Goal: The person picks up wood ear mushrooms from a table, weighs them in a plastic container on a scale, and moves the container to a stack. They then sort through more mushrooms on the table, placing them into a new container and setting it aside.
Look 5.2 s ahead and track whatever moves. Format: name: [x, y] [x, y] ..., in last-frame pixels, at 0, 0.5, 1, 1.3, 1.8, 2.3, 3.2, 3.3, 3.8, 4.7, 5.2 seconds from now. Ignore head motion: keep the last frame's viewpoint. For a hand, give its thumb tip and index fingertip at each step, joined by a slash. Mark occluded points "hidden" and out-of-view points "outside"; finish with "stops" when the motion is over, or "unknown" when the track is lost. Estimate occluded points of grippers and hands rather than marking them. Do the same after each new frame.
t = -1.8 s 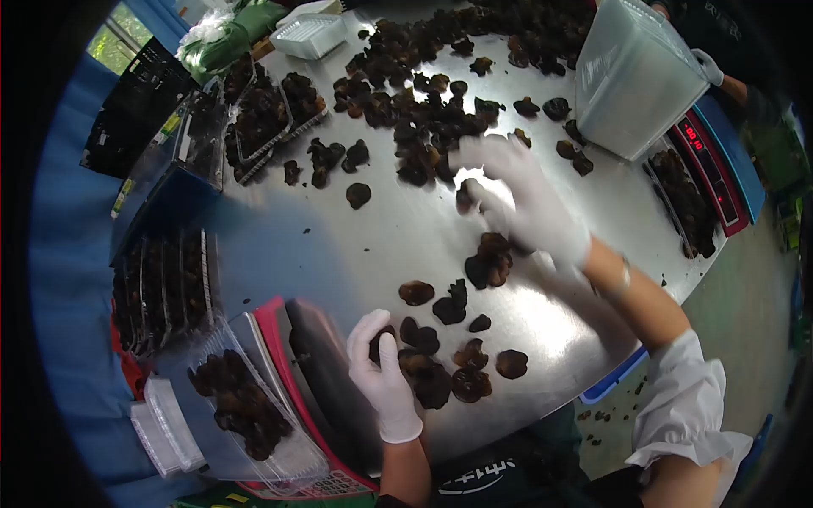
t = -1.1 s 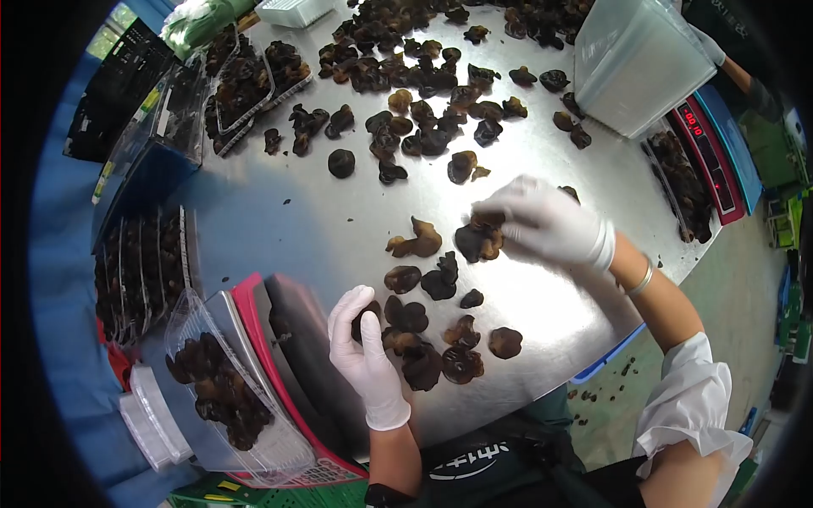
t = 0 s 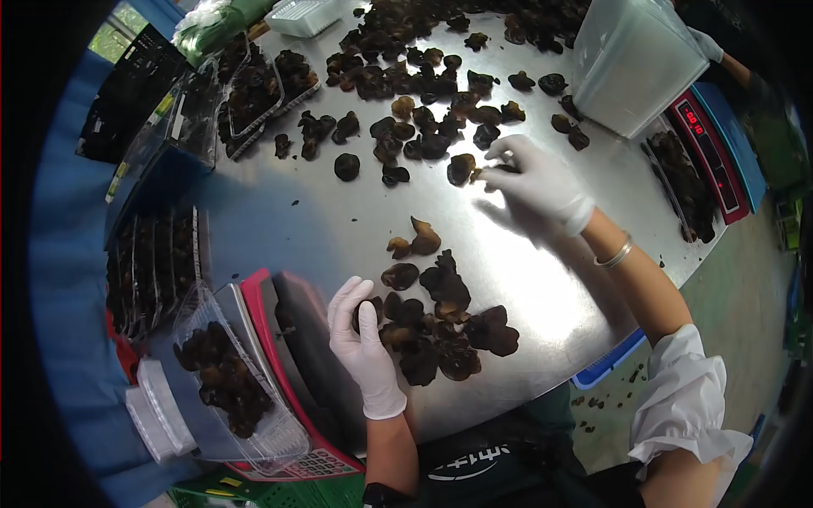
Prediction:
large handful of wood ear mushrooms: [442, 324] [442, 324] [442, 324] [442, 324] [442, 324] [429, 347] [432, 332] stops
brown wood ear mushroom pieces: [495, 171] [480, 199] [460, 226] [562, 297] hidden hidden hidden hidden hidden hidden hidden
left hand: [365, 303]/[369, 286] [405, 300]/[371, 260] [391, 309]/[400, 306] [379, 306]/[388, 302] [362, 306]/[371, 292] [337, 310]/[347, 278] [336, 304]/[342, 281] [337, 305]/[342, 282] [312, 320]/[310, 289] [389, 306]/[388, 284] [392, 302]/[391, 288]
right hand: [483, 179]/[489, 167] [468, 163]/[445, 186] [448, 250]/[431, 222] [571, 274]/[519, 278] [671, 326]/[676, 303] [408, 347]/[382, 324] [464, 153]/[454, 119] [469, 132]/[469, 96] [526, 245]/[511, 216] [435, 276]/[417, 288] [471, 224]/[456, 187]

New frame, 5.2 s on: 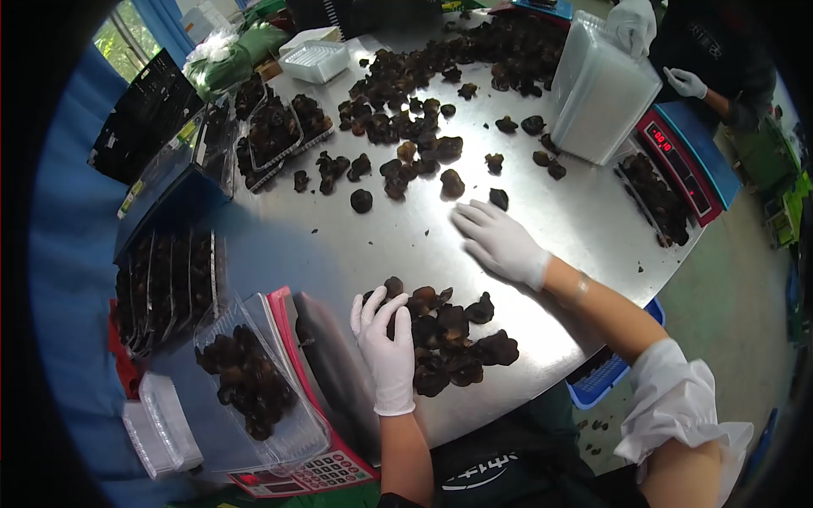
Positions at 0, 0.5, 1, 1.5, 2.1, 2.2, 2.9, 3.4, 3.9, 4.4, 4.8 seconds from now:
large handful of wood ear mushrooms: [446, 340] [446, 340] [446, 340] [446, 340] [446, 340] [446, 340] [418, 328] [324, 357] [252, 378] [258, 374] [258, 374]
brown wood ear mushroom: [452, 184] [452, 184] [452, 184] [452, 184] [441, 235] [424, 298] hidden hidden hidden hidden hidden
clump of wood ear mushrooms: hidden hidden hidden hidden hidden hidden hidden hidden hidden [190, 369] [170, 327]
left hand: [405, 311]/[403, 300] [398, 312]/[396, 299] [390, 310]/[386, 294] [381, 312]/[371, 295] [354, 320]/[350, 306] [374, 312]/[362, 292] [433, 358]/[381, 306] [337, 409]/[248, 358] [301, 447]/[212, 417] [325, 442]/[208, 402] [235, 466]/[188, 445]
right hand: [469, 245]/[455, 215] [524, 196]/[525, 174] [466, 221]/[461, 217] [450, 214]/[431, 205] [448, 233]/[435, 228] [429, 285]/[409, 265] [438, 356]/[397, 309] [338, 407]/[274, 369] [229, 374]/[184, 343] [188, 386]/[176, 366] [153, 330]/[152, 313]

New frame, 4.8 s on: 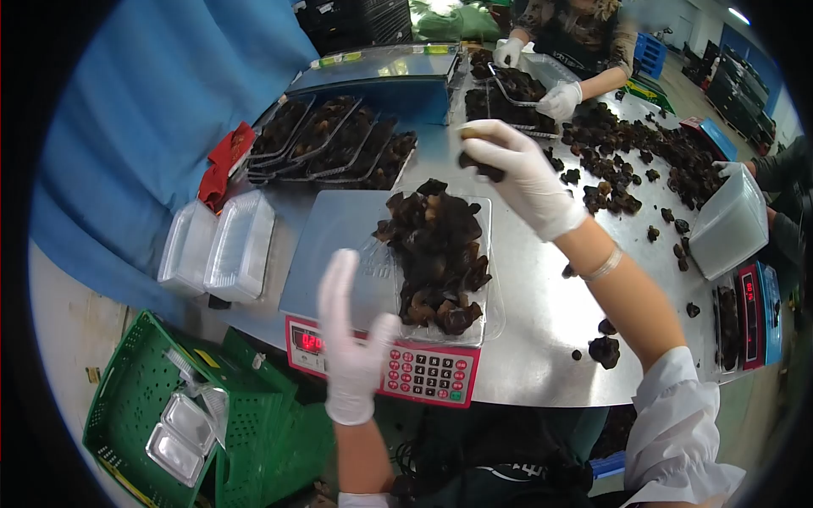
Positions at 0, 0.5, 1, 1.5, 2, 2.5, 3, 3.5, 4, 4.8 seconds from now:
clear plastic container: hidden [239, 241] [240, 242] [202, 185] [585, 212] [525, 258] stops
small handful of wood ear mushrooms: hidden hidden hidden hidden hidden [610, 334] [590, 327] [559, 251] [524, 252] [524, 252]
clump of wood ear mushrooms: [480, 155] [566, 238] [458, 200] [607, 255] hidden hidden hidden hidden hidden hidden
left hand: [393, 309]/[350, 257] [250, 254]/[245, 253] [243, 250]/[243, 255] [189, 238]/[201, 226] [599, 261]/[599, 251] [581, 307]/[594, 283] [570, 347]/[588, 300] [547, 266]/[550, 236] [529, 304]/[533, 282] [580, 397]/[592, 382]
right hand: [470, 143]/[457, 134] [563, 210]/[543, 212] [452, 221]/[437, 190] [598, 267]/[596, 251] [558, 325]/[547, 302] [647, 328]/[648, 292] [590, 348]/[597, 303] [570, 264]/[563, 242] [560, 356]/[557, 331] [685, 406]/[694, 401]

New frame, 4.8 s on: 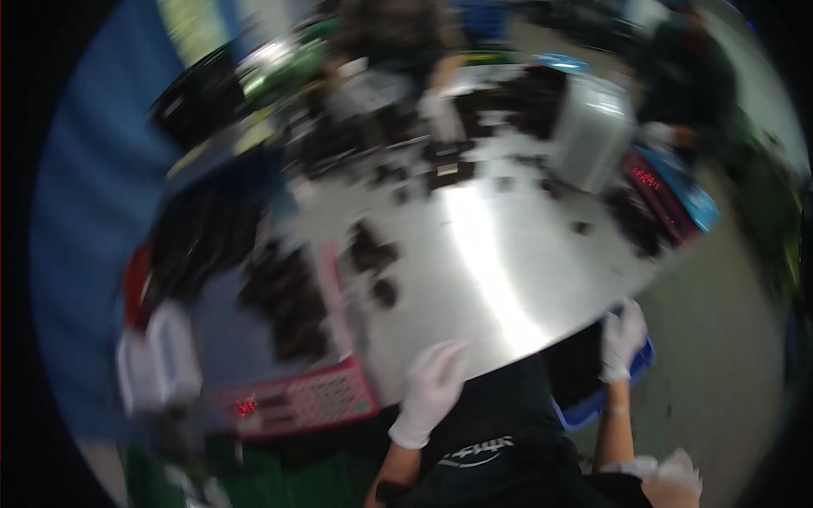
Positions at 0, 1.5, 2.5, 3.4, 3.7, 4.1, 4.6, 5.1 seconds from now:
left hand: [459, 363]/[463, 346] [272, 368]/[255, 347] [306, 423]/[304, 416] [327, 418]/[326, 411] [320, 410]/[322, 404] [280, 377]/[256, 367] [288, 372]/[263, 357] [288, 371]/[262, 355]
right hand: [614, 315]/[622, 305] [271, 253]/[270, 238] [329, 326]/[327, 312] [294, 289]/[312, 278] [321, 257]/[332, 261] [319, 293]/[326, 261] [329, 298]/[332, 267] [318, 280]/[312, 241]

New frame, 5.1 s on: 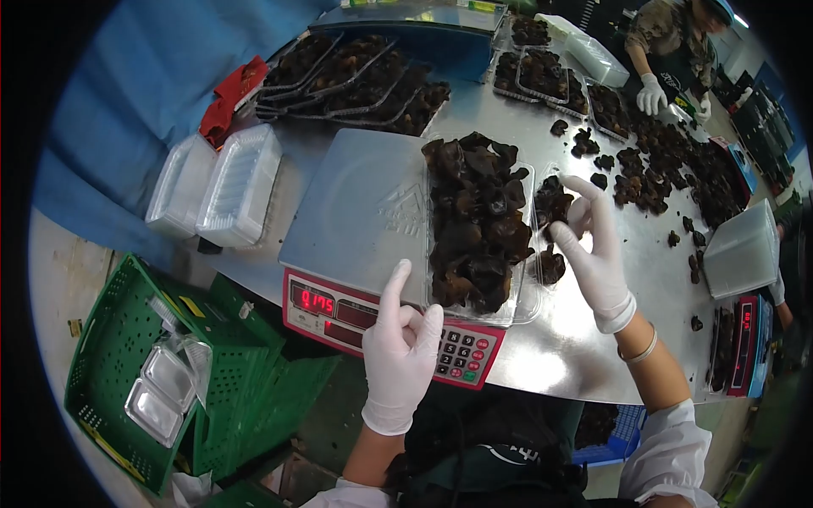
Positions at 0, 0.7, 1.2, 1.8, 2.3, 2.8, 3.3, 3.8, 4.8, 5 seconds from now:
clear plastic container: [478, 229] [478, 229] [478, 229] [501, 227] [542, 159] [481, 121] stops
clear plastic container: [550, 241] [550, 241] [550, 241] [550, 241] [550, 241] [550, 241] [550, 241] [564, 245] [477, 240] [477, 240]
small handful of wood ear mushrooms: [551, 218] [551, 218] [551, 218] [551, 218] [551, 218] [551, 218] [551, 218] [569, 235] [475, 238] [475, 238]
left hand: [439, 309]/[408, 267] [444, 293]/[460, 259] [445, 292]/[441, 255] [455, 307]/[430, 241] [555, 376]/[574, 364] [561, 401]/[573, 388] [567, 396]/[576, 389] [570, 390]/[575, 388] [572, 382]/[578, 377] [566, 388]/[576, 375]
right hand: [549, 232]/[562, 183] [517, 270]/[507, 253] [549, 226]/[552, 229] [544, 265]/[538, 220] [581, 192]/[557, 157] [503, 137]/[498, 118] [572, 168]/[577, 163] [595, 242]/[593, 248] [657, 182]/[656, 180] [663, 158]/[678, 170]

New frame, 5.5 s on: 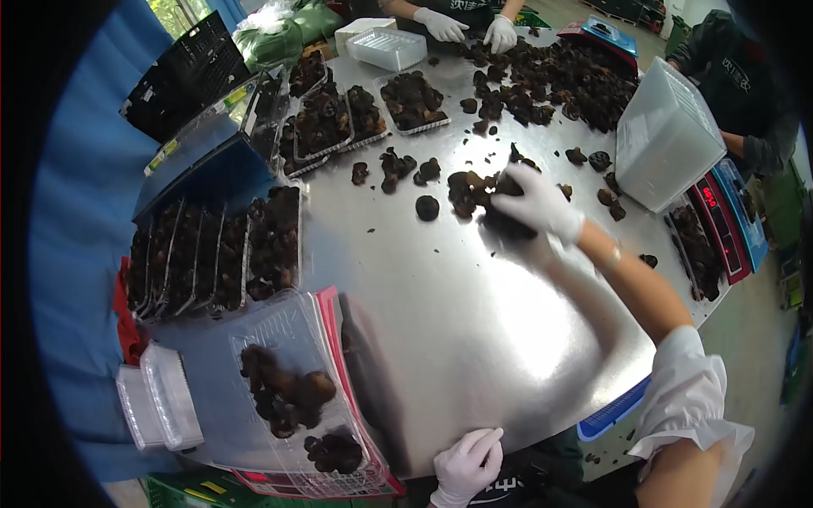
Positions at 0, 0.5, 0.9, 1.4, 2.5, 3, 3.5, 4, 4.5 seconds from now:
bunch of dark wood ear mushrooms: [508, 203] [483, 388] stops
left hand: [494, 443]/[500, 434] [490, 402]/[457, 364] [465, 404]/[470, 398] [446, 416]/[455, 412] [458, 406]/[444, 377] [460, 406]/[444, 378] [456, 405]/[445, 376] [450, 405]/[427, 376] [451, 406]/[435, 375]
right hand: [497, 203]/[499, 190] [551, 317]/[553, 280] [565, 343]/[564, 319] [508, 363]/[497, 344] [535, 329]/[527, 303] [509, 315]/[500, 303] [570, 270]/[568, 267] [506, 372]/[504, 368] [558, 353]/[550, 352]

